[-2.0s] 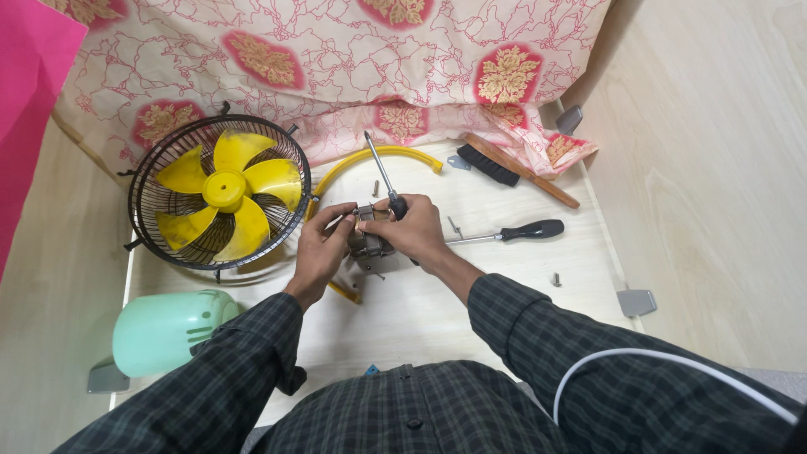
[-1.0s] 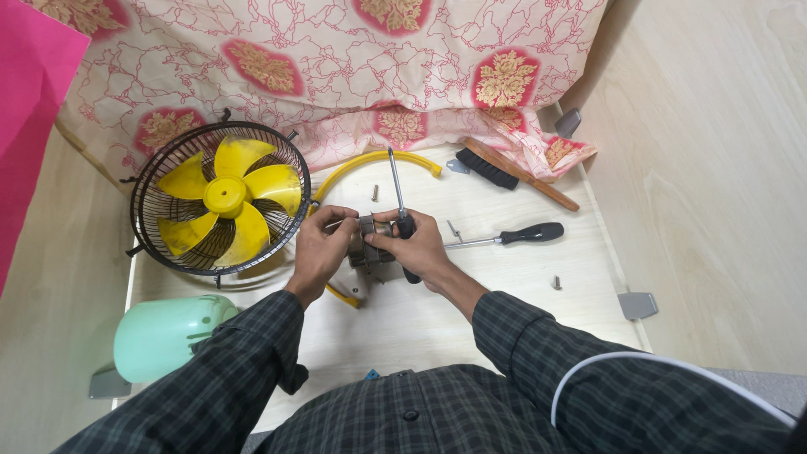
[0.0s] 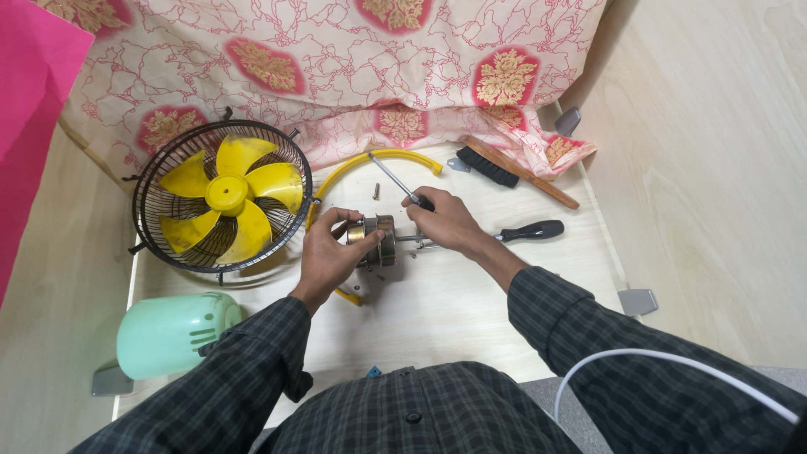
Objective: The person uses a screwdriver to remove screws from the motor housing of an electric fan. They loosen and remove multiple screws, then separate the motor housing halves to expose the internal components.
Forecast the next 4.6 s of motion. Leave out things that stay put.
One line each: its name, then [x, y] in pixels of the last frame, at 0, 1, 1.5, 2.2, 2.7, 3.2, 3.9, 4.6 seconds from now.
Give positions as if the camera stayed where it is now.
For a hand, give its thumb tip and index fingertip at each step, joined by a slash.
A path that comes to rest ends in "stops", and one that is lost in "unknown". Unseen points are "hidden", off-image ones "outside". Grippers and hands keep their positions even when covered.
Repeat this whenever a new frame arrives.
black-handled Phillips screwdriver: [417, 201] [444, 212] [444, 208] [447, 215] [446, 219] [429, 199] [405, 203] [404, 205]
left hand: [381, 237]/[361, 221] [380, 236]/[362, 222] [381, 237]/[361, 222] [382, 238]/[362, 217] [381, 239]/[361, 217] [382, 237]/[360, 217] [357, 221]/[358, 218] [355, 216]/[355, 220]
right hand: [409, 209]/[405, 207] [452, 227]/[439, 214] [457, 219]/[439, 197] [448, 224]/[453, 203] [457, 231]/[455, 217] [397, 217]/[402, 221] [376, 222]/[380, 225] [375, 225]/[380, 228]

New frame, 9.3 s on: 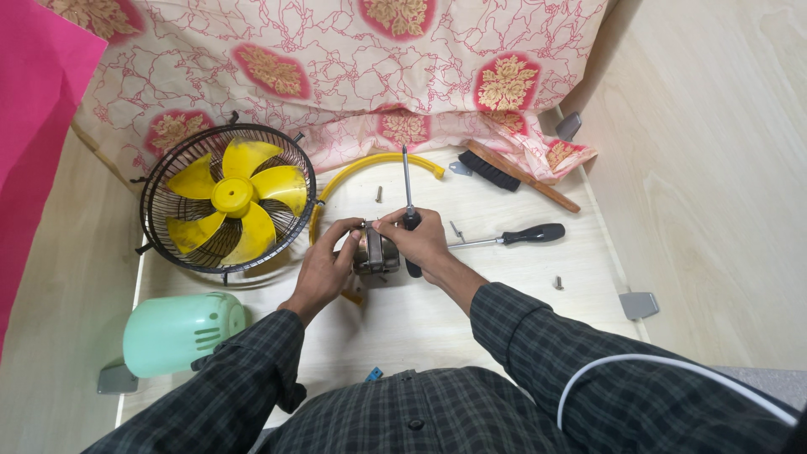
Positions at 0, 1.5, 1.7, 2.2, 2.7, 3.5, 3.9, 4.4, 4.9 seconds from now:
black-handled Phillips screwdriver: [411, 211] [428, 214] [430, 222] [426, 219] [428, 227] [450, 242] [445, 241] [442, 239] [447, 234]
metal fan motor: [376, 247] [374, 237] [373, 241] [371, 230] stops
left hand: [358, 235]/[361, 224] [360, 253]/[365, 227] [363, 273]/[372, 233] [369, 262]/[369, 223] [381, 255]/[367, 213] [378, 258]/[380, 218] [380, 257]/[381, 219] [377, 258]/[377, 220] [361, 256]/[353, 245]
right hand: [375, 227]/[382, 229] [392, 247]/[400, 237] [392, 258]/[399, 244] [393, 244]/[396, 233] [399, 251]/[395, 237] [450, 256]/[452, 254] [444, 254]/[445, 251] [441, 253]/[445, 246] [440, 250]/[442, 244]

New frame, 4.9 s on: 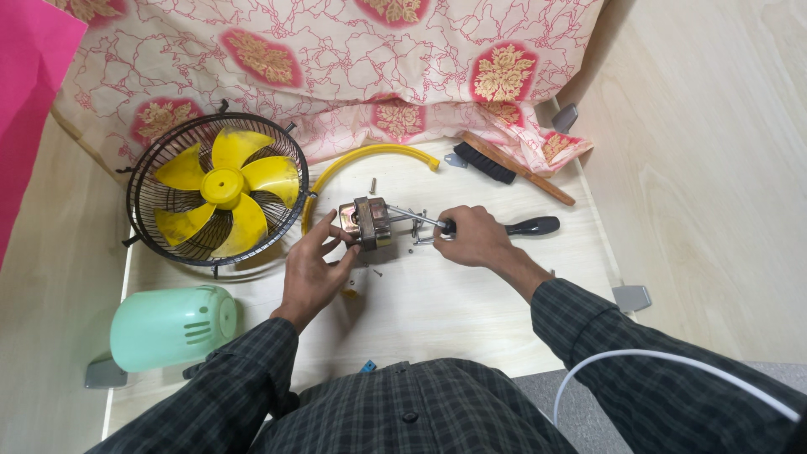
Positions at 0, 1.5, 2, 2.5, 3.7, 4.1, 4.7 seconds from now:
black-handled Phillips screwdriver: [444, 226] [405, 215] [405, 214] [406, 216] [420, 209] [421, 212] [419, 217]
left hand: [356, 248]/[348, 237] [353, 245]/[351, 242] [347, 236]/[346, 234] [352, 237]/[346, 239] [366, 241]/[358, 219] [352, 218]/[334, 202] [363, 218]/[353, 219]
right hand: [436, 242]/[439, 236] [371, 235]/[381, 243] [371, 234]/[381, 241] [371, 234]/[381, 241] [388, 223]/[394, 221] [388, 225]/[395, 219] [386, 231]/[394, 223]

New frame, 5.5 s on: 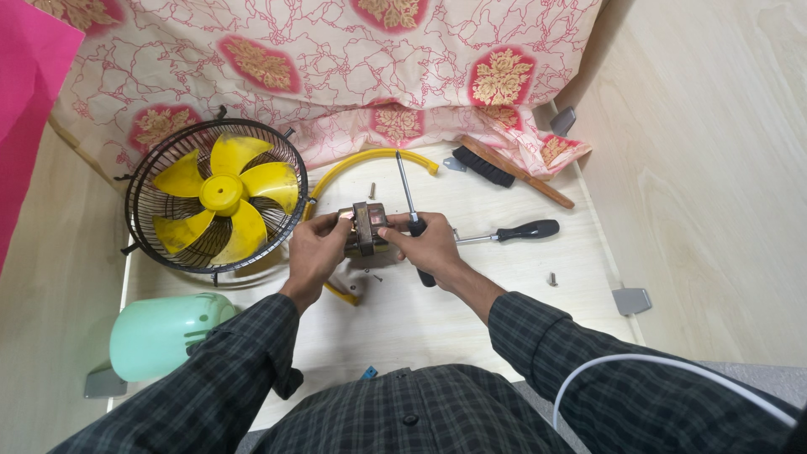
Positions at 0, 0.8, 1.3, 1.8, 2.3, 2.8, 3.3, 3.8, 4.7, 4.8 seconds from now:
black-handled Phillips screwdriver: [415, 219] [402, 225] [409, 229] [436, 232] [436, 231] [434, 232] [435, 232] [440, 228] [440, 232] [440, 235]
left hand: [346, 223]/[343, 221] [343, 249]/[349, 251] [346, 253]/[349, 250] [362, 257]/[351, 231] [360, 260]/[352, 245] [352, 256]/[349, 249] [350, 253]/[350, 247] [351, 254]/[342, 224] [350, 253]/[342, 234] [350, 253]/[343, 235]
right hand: [381, 234]/[387, 226] [377, 247]/[377, 246] [382, 248]/[383, 249] [417, 234]/[433, 235] [418, 236]/[439, 232] [410, 242]/[436, 234] [416, 246]/[435, 232] [434, 240]/[438, 225] [441, 246]/[424, 222] [442, 249]/[427, 229]

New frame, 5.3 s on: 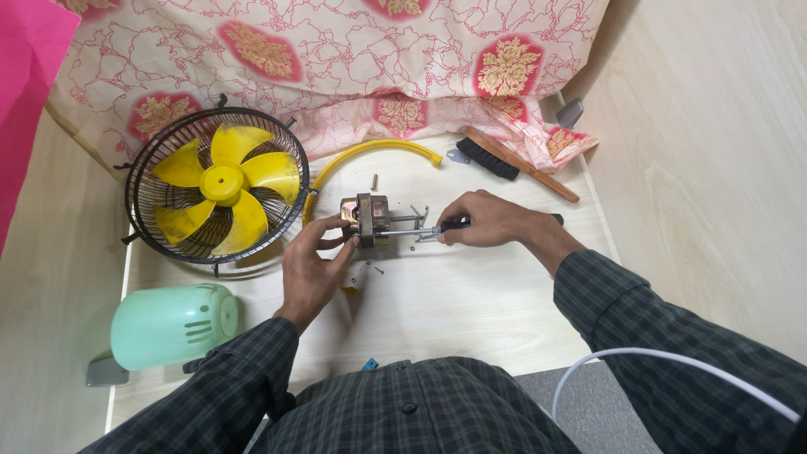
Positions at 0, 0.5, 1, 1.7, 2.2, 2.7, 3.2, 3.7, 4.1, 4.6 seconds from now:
black-handled Phillips screwdriver: [445, 228] [446, 237] [445, 233] [443, 221] [387, 207] [384, 204] [382, 202] [382, 201] [382, 202] [390, 206]
right hand: [441, 242]/[440, 230] [435, 246]/[448, 247] [439, 241]/[443, 240] [427, 245]/[457, 244] [357, 225]/[385, 238] [364, 230]/[381, 234] [365, 228]/[379, 232] [365, 228]/[380, 231] [367, 229]/[384, 235] [371, 221]/[385, 233]

